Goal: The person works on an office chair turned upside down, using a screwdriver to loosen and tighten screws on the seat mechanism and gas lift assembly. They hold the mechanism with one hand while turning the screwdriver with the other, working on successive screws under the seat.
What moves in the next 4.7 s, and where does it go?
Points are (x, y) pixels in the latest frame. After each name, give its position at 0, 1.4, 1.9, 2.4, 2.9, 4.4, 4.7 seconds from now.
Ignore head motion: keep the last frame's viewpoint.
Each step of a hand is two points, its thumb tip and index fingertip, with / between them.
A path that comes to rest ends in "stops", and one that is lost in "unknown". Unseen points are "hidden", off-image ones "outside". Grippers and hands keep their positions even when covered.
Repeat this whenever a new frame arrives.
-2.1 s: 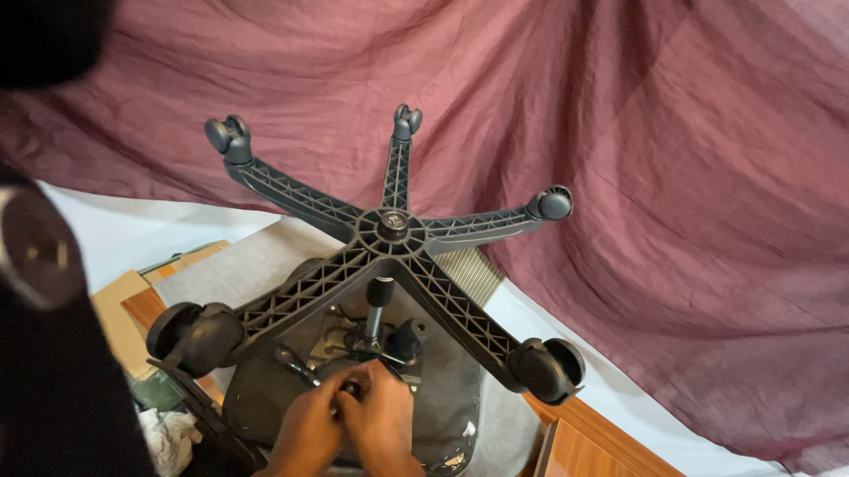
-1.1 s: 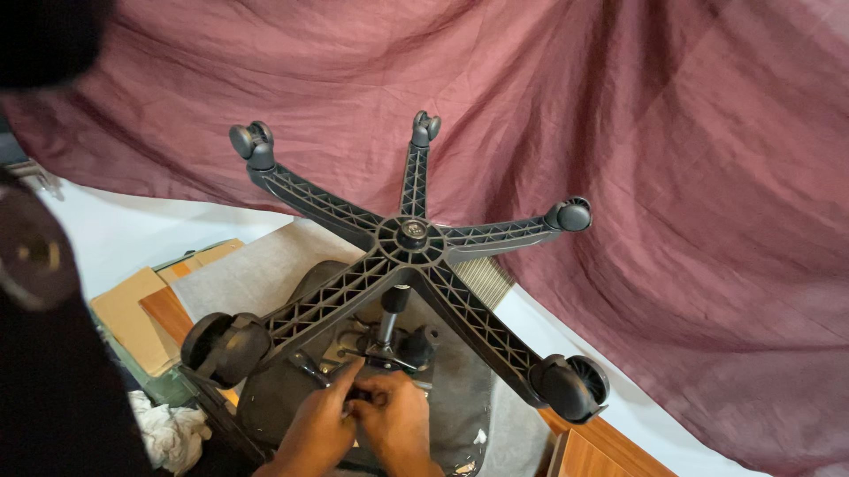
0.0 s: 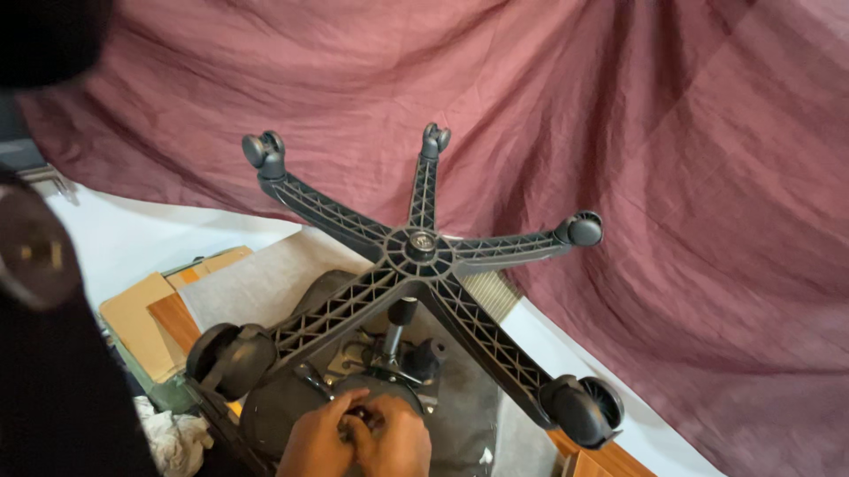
black-handled screwdriver: (359, 417) (360, 423) (369, 410) (368, 430) (394, 415) (462, 436) (471, 437)
left hand: (359, 427)/(368, 384) (351, 427)/(364, 392) (360, 426)/(371, 386) (375, 440)/(374, 409) (352, 476)/(348, 433) (417, 475)/(415, 446) outside/(422, 459)
right hand: (349, 418)/(364, 403) (347, 431)/(362, 424) (360, 414)/(369, 400) (364, 436)/(365, 418) (387, 414)/(396, 392) (462, 433)/(470, 421) (469, 433)/(479, 421)

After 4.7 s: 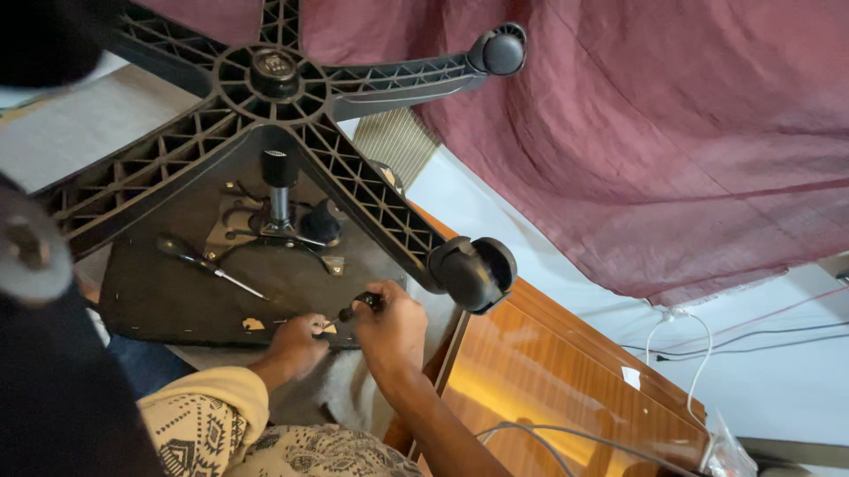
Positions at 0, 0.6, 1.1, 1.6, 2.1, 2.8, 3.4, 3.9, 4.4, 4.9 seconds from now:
black-handled screwdriver: (362, 305) (366, 294) (359, 294) (352, 301) (351, 308) (345, 309) (339, 307) (341, 305) (328, 298) (335, 309)
left hand: (325, 342)/(327, 320) (352, 317)/(345, 326) (351, 315)/(346, 321) (351, 333)/(352, 321) (335, 361)/(333, 309) (329, 369)/(322, 300) (326, 356)/(312, 294) (342, 320)/(329, 330) (330, 316)/(338, 251) (342, 324)/(355, 264)
right hand: (359, 302)/(372, 288) (362, 293)/(374, 276) (351, 287)/(363, 288) (346, 296)/(366, 299) (350, 307)/(362, 291) (343, 313)/(354, 298) (339, 312)/(350, 294) (333, 312)/(348, 299) (322, 312)/(329, 285) (341, 304)/(357, 308)

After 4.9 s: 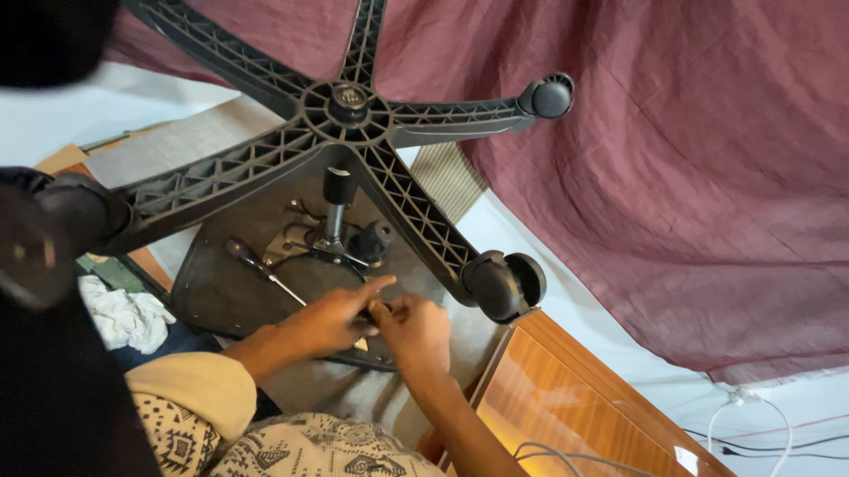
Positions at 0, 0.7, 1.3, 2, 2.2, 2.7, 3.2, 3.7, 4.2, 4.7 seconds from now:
black-handled screwdriver: (370, 315) (377, 310) (379, 299) (374, 302) (373, 306) (368, 314) (364, 303) (366, 310) (391, 300) (399, 294)
left hand: (375, 331)/(394, 276) (365, 326)/(387, 267) (375, 314)/(391, 264) (376, 314)/(389, 273) (374, 322)/(386, 281) (362, 330)/(387, 282) (368, 324)/(380, 270) (374, 327)/(378, 264) (392, 322)/(410, 266) (398, 300)/(408, 263)
right hand: (376, 309)/(390, 317) (375, 310)/(385, 299) (378, 303)/(379, 293) (373, 301)/(380, 299) (371, 305)/(380, 303) (366, 313)/(378, 306) (362, 316)/(366, 292) (363, 303)/(371, 284) (389, 301)/(390, 288) (391, 291)/(397, 276)

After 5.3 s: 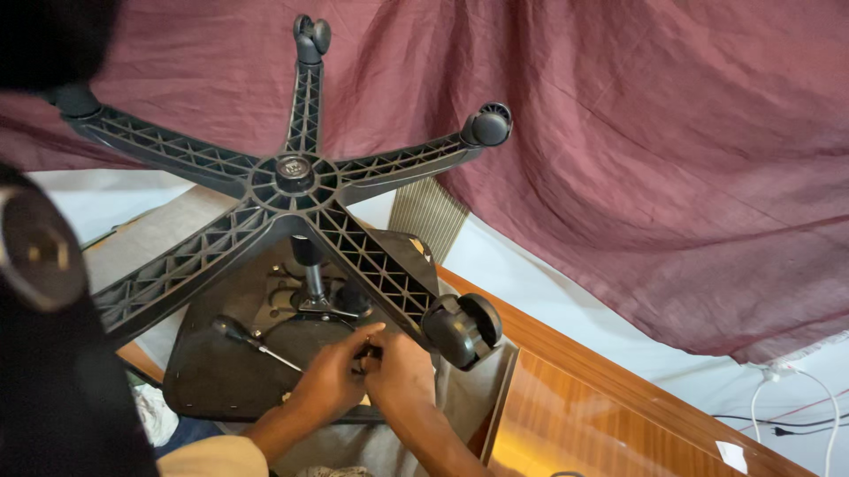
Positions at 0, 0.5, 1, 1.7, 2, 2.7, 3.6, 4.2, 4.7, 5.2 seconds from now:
black-handled screwdriver: (367, 356) (380, 362) (382, 357) (379, 365) (381, 368) (372, 364) (369, 364) (358, 364) (359, 370) (370, 374)
left hand: (370, 370)/(381, 328) (393, 375)/(400, 347) (385, 367)/(389, 338) (392, 382)/(391, 344) (380, 374)/(377, 350) (365, 379)/(362, 317) (364, 370)/(356, 315) (356, 373)/(356, 322) (365, 386)/(370, 348) (372, 391)/(379, 343)
right hand: (363, 359)/(364, 349) (377, 365)/(379, 350) (377, 362)/(386, 349) (384, 363)/(392, 333) (375, 367)/(380, 352) (367, 371)/(376, 352) (355, 368)/(372, 348) (342, 369)/(359, 345) (359, 372)/(367, 340) (365, 374)/(369, 360)

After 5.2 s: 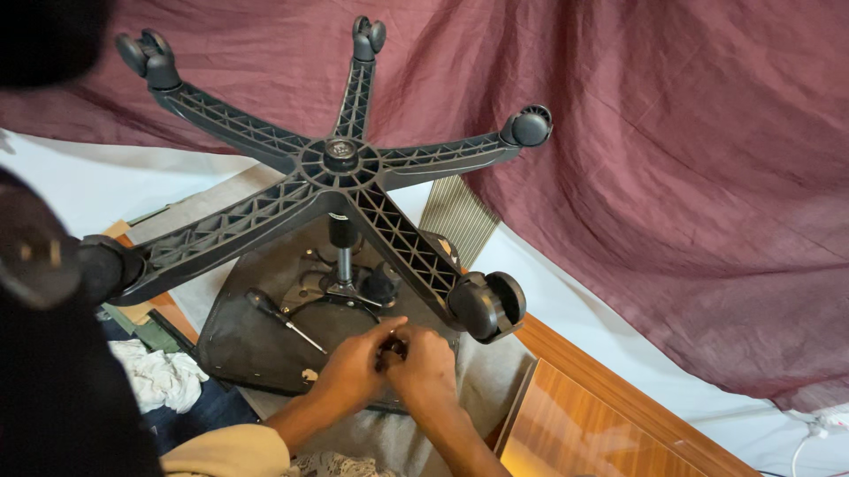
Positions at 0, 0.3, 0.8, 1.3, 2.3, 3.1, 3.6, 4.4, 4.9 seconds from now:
left hand: (392, 365)/(403, 320) (391, 352)/(393, 330) (391, 354)/(395, 339) (390, 367)/(398, 341) (385, 372)/(394, 339) (386, 367)/(384, 344) (389, 378)/(391, 346) (389, 375)/(398, 331) (388, 385)/(395, 339)
right hand: (387, 348)/(391, 336) (380, 347)/(395, 342) (384, 348)/(402, 336) (385, 348)/(403, 337) (376, 353)/(389, 335) (377, 356)/(387, 344) (378, 357)/(388, 339) (381, 362)/(390, 328) (382, 364)/(391, 318)

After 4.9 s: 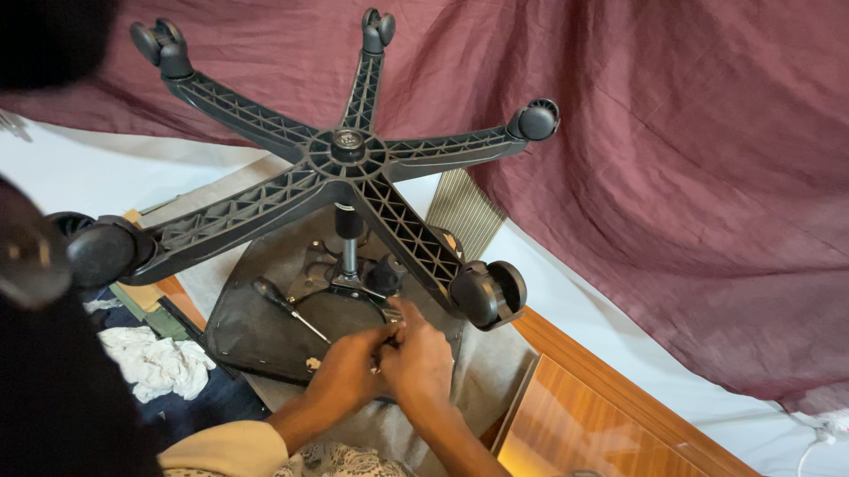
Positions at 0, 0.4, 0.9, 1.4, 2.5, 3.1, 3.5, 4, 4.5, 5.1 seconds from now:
left hand: (390, 372)/(398, 328) (386, 350)/(392, 327) (391, 351)/(396, 323) (392, 356)/(397, 319) (386, 349)/(393, 320) (384, 345)/(395, 319) (396, 352)/(400, 310) (394, 355)/(404, 317) (395, 355)/(400, 309) (399, 356)/(397, 286)
right hand: (385, 351)/(394, 307) (382, 337)/(398, 315) (383, 337)/(403, 309) (392, 338)/(406, 305) (381, 336)/(394, 323) (377, 338)/(391, 322) (387, 336)/(406, 311) (391, 334)/(402, 319) (384, 339)/(397, 327) (385, 334)/(399, 318)

